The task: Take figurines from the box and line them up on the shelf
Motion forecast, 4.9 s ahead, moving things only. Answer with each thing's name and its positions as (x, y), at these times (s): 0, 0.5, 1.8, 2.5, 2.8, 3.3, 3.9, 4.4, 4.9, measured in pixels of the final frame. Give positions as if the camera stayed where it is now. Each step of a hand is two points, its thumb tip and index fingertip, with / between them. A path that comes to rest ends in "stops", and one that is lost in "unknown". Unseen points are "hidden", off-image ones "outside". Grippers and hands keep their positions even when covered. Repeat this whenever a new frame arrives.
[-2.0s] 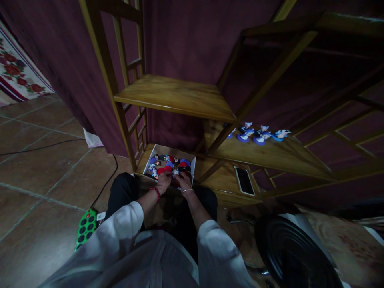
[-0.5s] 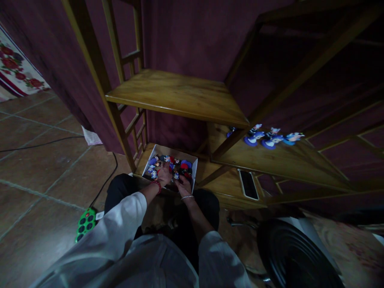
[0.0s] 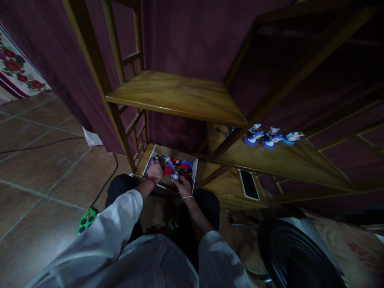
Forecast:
white duck figurine with blue-purple base: hidden hidden (153, 170) (158, 171) (160, 172) (167, 179) (169, 178) (170, 174) (169, 172)
left hand: (162, 169)/(158, 159) (159, 170)/(158, 164) (153, 170)/(155, 169) unknown

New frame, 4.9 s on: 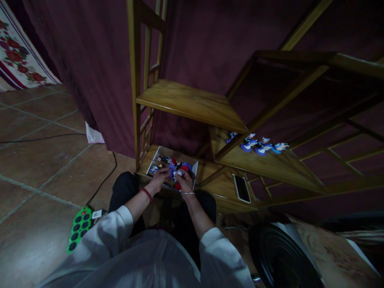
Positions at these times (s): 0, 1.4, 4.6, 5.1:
white duck figurine with blue-purple base: (172, 172) (172, 174) (170, 179) (169, 179)
left hand: (173, 173)/(171, 171) (173, 174)/(171, 174) (166, 179)/(169, 178) (166, 179)/(168, 178)
right hand: (176, 174)/(179, 169) (175, 175)/(178, 170) (172, 182)/(170, 176) unknown

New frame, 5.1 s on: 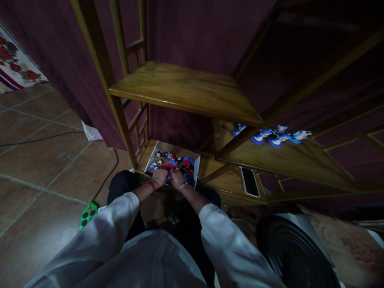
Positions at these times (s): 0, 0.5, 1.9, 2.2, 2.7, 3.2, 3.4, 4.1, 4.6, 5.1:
white duck figurine with blue-purple base: (169, 177) (170, 177) (182, 170) (187, 173) (200, 177) (220, 183) (228, 187) (260, 191) (287, 187) (314, 182)

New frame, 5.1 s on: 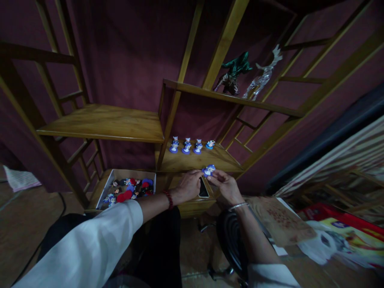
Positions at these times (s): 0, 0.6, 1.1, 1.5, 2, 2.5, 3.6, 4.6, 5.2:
white duck figurine with blue-purple base: (209, 170) (214, 161) (213, 158) (214, 154) (212, 151) stops
left hand: (199, 180)/(206, 175) (207, 175)/(213, 167) (210, 173)/(213, 165) (213, 170)/(215, 161) (216, 170)/(215, 160) (215, 167)/(213, 158) (215, 167)/(212, 160) (216, 166)/(212, 158) (214, 170)/(215, 168)
right hand: (208, 178)/(209, 173) (212, 168)/(214, 164) (212, 162)/(214, 160) (212, 159)/(214, 157) (212, 155)/(213, 153) (211, 154)/(212, 151) (211, 155)/(211, 153) (212, 155)/(211, 151) (218, 157)/(217, 155)

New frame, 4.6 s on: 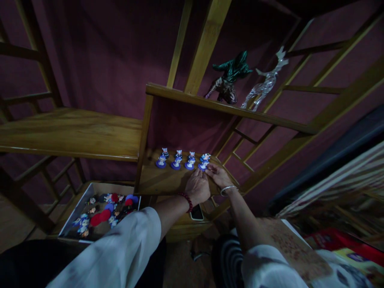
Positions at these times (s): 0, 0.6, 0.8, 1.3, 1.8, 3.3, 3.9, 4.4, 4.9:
left hand: (208, 186)/(205, 176) (206, 192)/(208, 189) (205, 194)/(207, 190) (204, 193)/(206, 189) (204, 193)/(206, 190) (205, 192)/(206, 189) (205, 192)/(206, 189) (204, 193)/(205, 189) (203, 196)/(205, 193)
right hand: (205, 170)/(205, 165) (212, 174)/(211, 172) (210, 174)/(210, 169) (200, 169)/(204, 162) (200, 169)/(202, 165) (201, 169)/(201, 165) (201, 169)/(202, 165) (200, 169)/(202, 166) (203, 169)/(207, 163)

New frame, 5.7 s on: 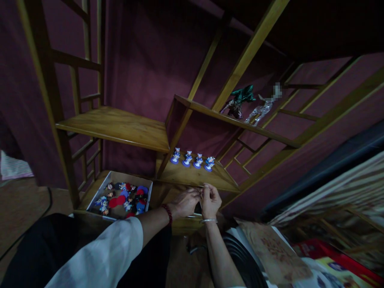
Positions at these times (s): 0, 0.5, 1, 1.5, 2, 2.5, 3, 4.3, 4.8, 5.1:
left hand: (196, 203)/(203, 202) (154, 217)/(158, 215) (124, 221)/(131, 212) (112, 210)/(113, 213) (113, 211)/(113, 214) (113, 213)/(114, 216) (112, 213)/(114, 215) (117, 209)/(122, 207) (118, 211)/(125, 205) (118, 212)/(125, 207)
right hand: (206, 186)/(204, 186) (163, 199)/(160, 199) (132, 203)/(129, 203) (131, 207)/(127, 205) (127, 207)/(127, 203) (127, 208)/(127, 203) (127, 208)/(127, 203) (129, 207)/(126, 204) (127, 209)/(128, 199) (128, 209)/(128, 200)

